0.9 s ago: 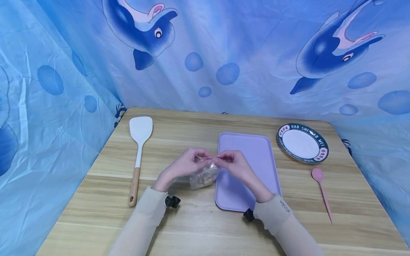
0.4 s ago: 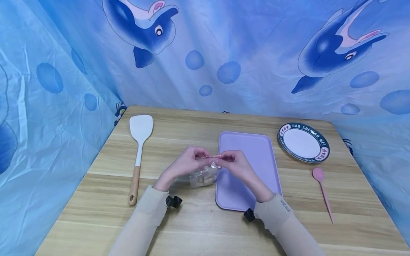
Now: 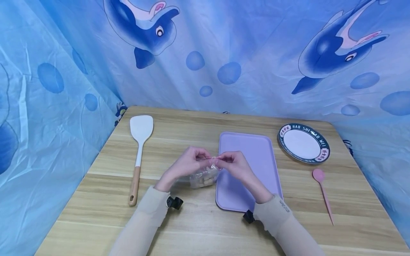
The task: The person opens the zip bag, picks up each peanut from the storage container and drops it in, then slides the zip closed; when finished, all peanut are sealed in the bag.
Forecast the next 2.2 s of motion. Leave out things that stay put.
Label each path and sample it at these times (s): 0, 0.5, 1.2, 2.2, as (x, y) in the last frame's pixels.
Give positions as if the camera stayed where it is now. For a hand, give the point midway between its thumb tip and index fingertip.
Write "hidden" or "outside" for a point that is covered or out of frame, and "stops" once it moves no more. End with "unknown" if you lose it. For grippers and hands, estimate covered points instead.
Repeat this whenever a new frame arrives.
left hand: (210, 164) (205, 163) (195, 157) unknown
right hand: (212, 163) (213, 162) (219, 159) unknown

